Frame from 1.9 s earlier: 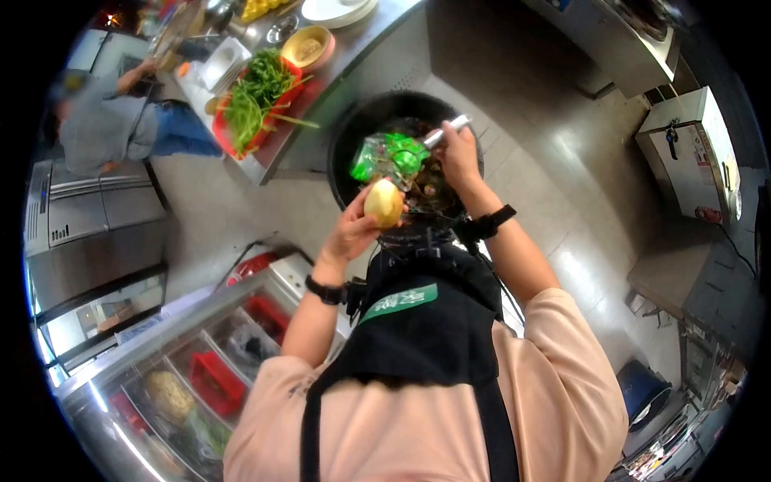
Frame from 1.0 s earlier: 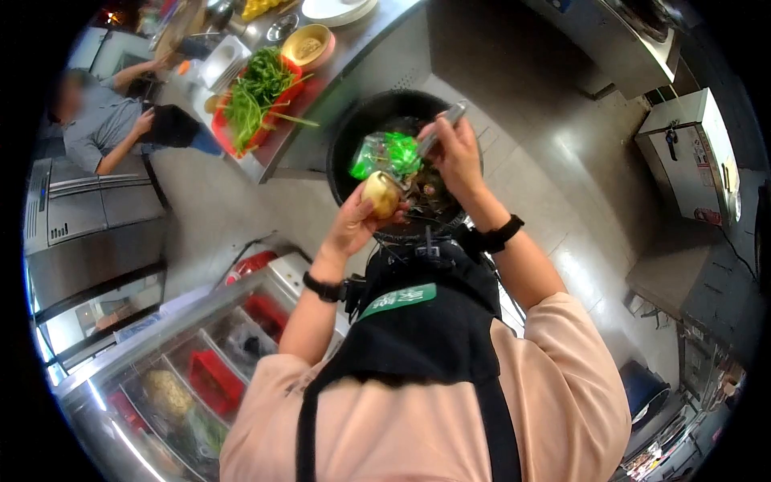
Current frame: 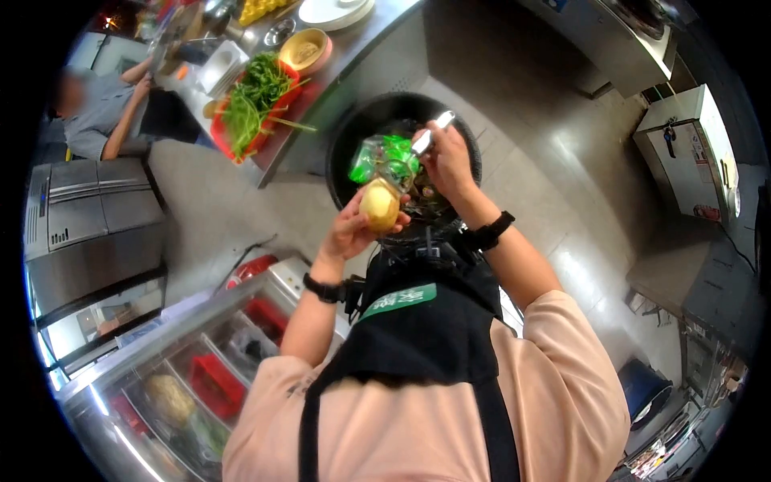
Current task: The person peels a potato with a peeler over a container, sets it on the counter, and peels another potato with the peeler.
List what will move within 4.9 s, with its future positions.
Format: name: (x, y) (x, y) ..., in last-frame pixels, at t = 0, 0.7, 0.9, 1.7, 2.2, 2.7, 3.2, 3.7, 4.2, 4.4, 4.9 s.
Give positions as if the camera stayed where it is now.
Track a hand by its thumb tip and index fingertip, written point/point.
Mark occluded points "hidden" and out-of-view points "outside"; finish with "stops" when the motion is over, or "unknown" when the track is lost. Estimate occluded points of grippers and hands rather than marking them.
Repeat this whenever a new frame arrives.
pale yellow potato: (379, 205) (379, 193) (385, 193) (382, 190) (380, 200) (381, 195) (373, 187) stops
metal peeler: (420, 145) (438, 133) (416, 139) (419, 145) (419, 143) (430, 131) (439, 131) (425, 137) (413, 143) (406, 145) (435, 130)
left hand: (366, 215)/(387, 180) (366, 206)/(382, 175) (378, 202)/(387, 174) (372, 200)/(382, 171) (366, 209)/(383, 178) (367, 202)/(386, 176) (373, 193)/(369, 172) (365, 192)/(370, 170) (373, 199)/(380, 172) (377, 200)/(384, 174) (364, 193)/(376, 169)
right hand: (435, 122)/(431, 129) (455, 114)/(450, 121) (430, 114)/(427, 116) (434, 122)/(429, 124) (433, 120)/(427, 125) (447, 108)/(442, 114) (458, 110)/(454, 114) (445, 112)/(440, 115) (428, 116)/(426, 117) (415, 122)/(415, 121) (452, 111)/(449, 110)

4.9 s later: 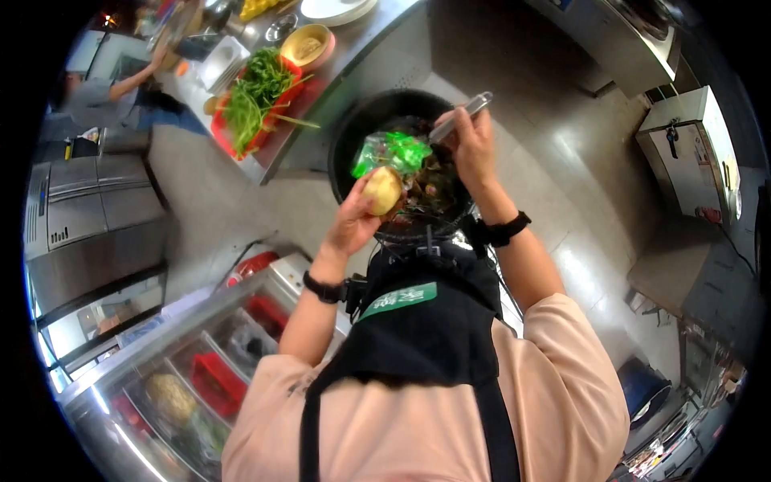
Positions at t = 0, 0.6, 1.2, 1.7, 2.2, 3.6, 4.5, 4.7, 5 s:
metal peeler: (442, 130) (432, 139) (439, 137) (447, 139) (433, 146) (450, 125) (443, 140) (428, 148) (457, 127)
left hand: (370, 194)/(382, 170) (376, 196)/(388, 178) (377, 210)/(381, 182) (388, 223)/(381, 182) (395, 222)/(382, 182) (369, 191)/(387, 181) (359, 189)/(385, 175) (365, 181)/(391, 174) (367, 190)/(393, 184)
right hand: (460, 111)/(457, 110) (450, 114)/(445, 115) (453, 114)/(451, 120) (462, 119)/(457, 127) (449, 121)/(446, 129) (466, 104)/(464, 106) (465, 117)/(458, 121) (448, 123)/(445, 122) (478, 105)/(474, 108)

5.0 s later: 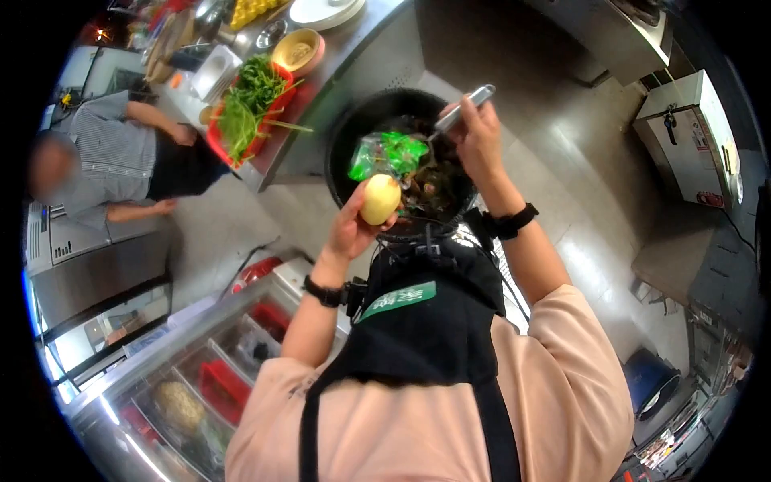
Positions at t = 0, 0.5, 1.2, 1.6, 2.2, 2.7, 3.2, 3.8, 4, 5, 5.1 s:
pale yellow potato: (379, 199) (379, 198) (370, 200) (383, 194) (387, 192) (382, 184) (382, 181) (377, 184) (377, 182) (373, 191) (373, 192)
metal peeler: (446, 123) (433, 140) (433, 127) (427, 129) (433, 122) (435, 126) (426, 126) (445, 112) (435, 119) (414, 134) (413, 135)
left hand: (358, 191)/(385, 183) (357, 190)/(388, 184) (345, 193)/(383, 185) (357, 186)/(392, 177) (366, 192)/(389, 172) (357, 183)/(387, 167) (362, 183)/(380, 160) (370, 194)/(373, 167) (388, 203)/(372, 163) (388, 212)/(372, 172) (387, 214)/(371, 173)
right hand: (466, 99)/(463, 102) (451, 115)/(445, 120) (453, 106)/(445, 109) (441, 105)/(436, 110) (446, 100)/(443, 105) (460, 96)/(452, 98) (445, 98)/(440, 99) (469, 86)/(467, 90) (455, 91)/(450, 93) (427, 104)/(423, 108) (424, 105)/(422, 110)

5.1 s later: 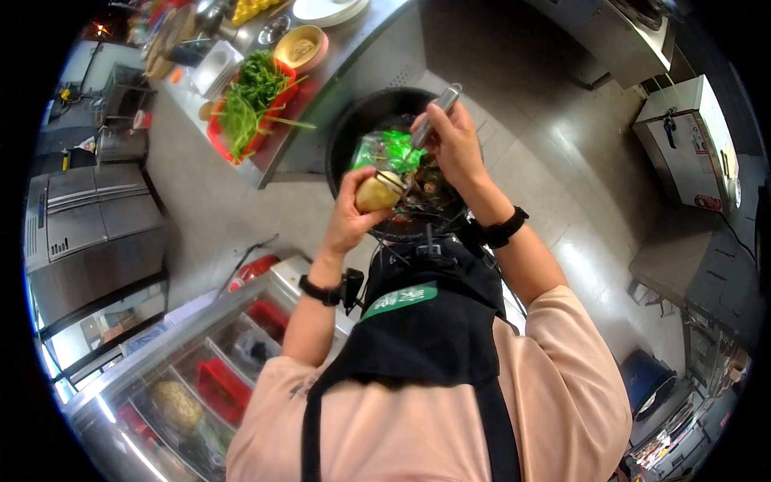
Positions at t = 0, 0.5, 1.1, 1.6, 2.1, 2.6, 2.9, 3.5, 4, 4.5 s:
pale yellow potato: (378, 192) (373, 194) (327, 167) (282, 181) (166, 164) (195, 112) (195, 101) stops
golden-brown potato: (206, 111) (206, 111) (206, 111) (206, 111) (206, 111) (206, 111) (206, 111) (206, 111) (208, 112) (190, 128)
metal peeler: (420, 135) (425, 134) (409, 126) (332, 162) (360, 215) (275, 212) (253, 210) (251, 221) (246, 213) (263, 206)
left hand: (393, 213)/(377, 173) (387, 217)/(369, 176) (333, 189)/(324, 149) (273, 192)/(287, 169) (155, 171)/(168, 156) (191, 108)/(195, 112) (192, 100)/(194, 102) (194, 102)/(193, 102) (198, 121)/(194, 106) (172, 128)/(181, 119)
right hand: (433, 106)/(430, 110) (443, 105)/(440, 109) (435, 108)/(434, 112) (354, 149)/(358, 147) (368, 213)/(376, 213) (272, 217)/(281, 216) (245, 222)/(253, 218) (242, 238)/(249, 234) (237, 229)/(245, 224) (255, 224)/(263, 217)

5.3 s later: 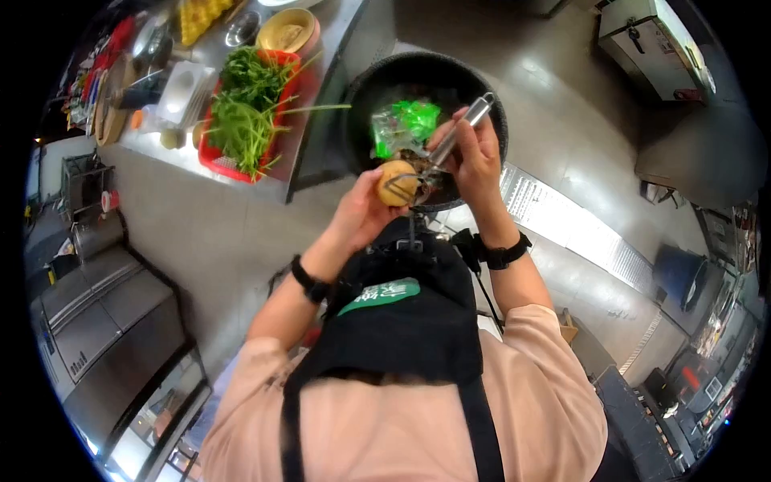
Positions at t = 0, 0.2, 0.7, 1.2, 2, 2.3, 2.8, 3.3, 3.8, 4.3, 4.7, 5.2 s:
golden-brown potato: (396, 183) (402, 181) (397, 176) (407, 176) (416, 179) (421, 185) (422, 185) (419, 181) (416, 174) (406, 155) (403, 153) (402, 147)
metal peeler: (442, 147) (447, 146) (471, 110) (461, 124) (492, 114) (480, 117) (485, 116) (493, 120) (481, 114) (484, 107) (492, 104) (493, 99)
left hand: (377, 170)/(404, 170) (384, 166)/(411, 167) (384, 160)/(411, 163) (398, 154)/(421, 155) (415, 164)/(433, 158) (424, 174)/(439, 165) (419, 174)/(438, 165) (416, 167)/(435, 159) (420, 182)/(418, 153) (421, 175)/(409, 136) (419, 174)/(403, 134) (420, 165)/(399, 128)
right hand: (468, 122)/(460, 119) (465, 121)/(456, 115) (495, 89)/(486, 94) (479, 98)/(474, 103) (513, 97)/(505, 103) (497, 98)/(490, 105) (504, 97)/(495, 103) (510, 101)/(504, 109) (496, 97)/(488, 108) (506, 91)/(497, 96) (512, 90)/(501, 97) (514, 86)/(504, 91)

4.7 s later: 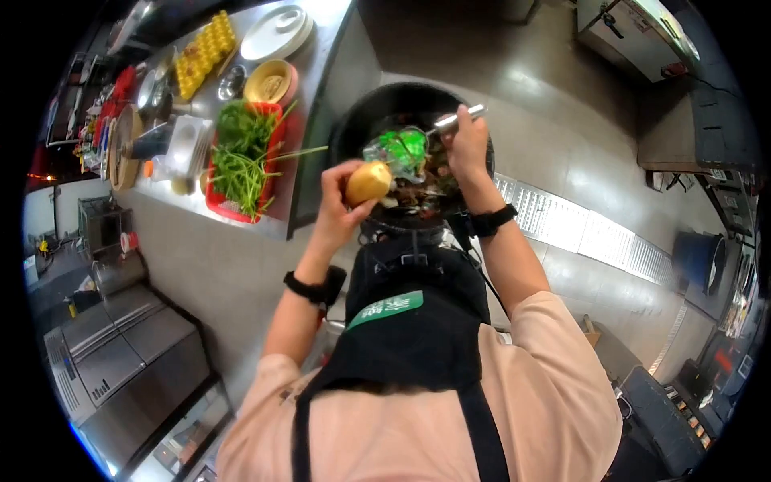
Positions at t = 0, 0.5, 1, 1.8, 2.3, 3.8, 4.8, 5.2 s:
metal peeler: (443, 124) (437, 120) (424, 124) (425, 124) (440, 114) (421, 141) (442, 127) (438, 126)
left hand: (375, 202)/(356, 169) (375, 194)/(353, 164) (368, 191)/(357, 162) (344, 176)/(364, 154) (348, 176)/(374, 168) (359, 181)/(382, 172) (364, 197)/(386, 175) (365, 194)/(388, 173)
right hand: (460, 107)/(451, 116) (455, 103)/(446, 111) (442, 104)/(434, 112) (448, 100)/(437, 110) (459, 96)/(453, 101) (436, 116)/(429, 115) (462, 105)/(457, 112) (459, 106)/(456, 113)

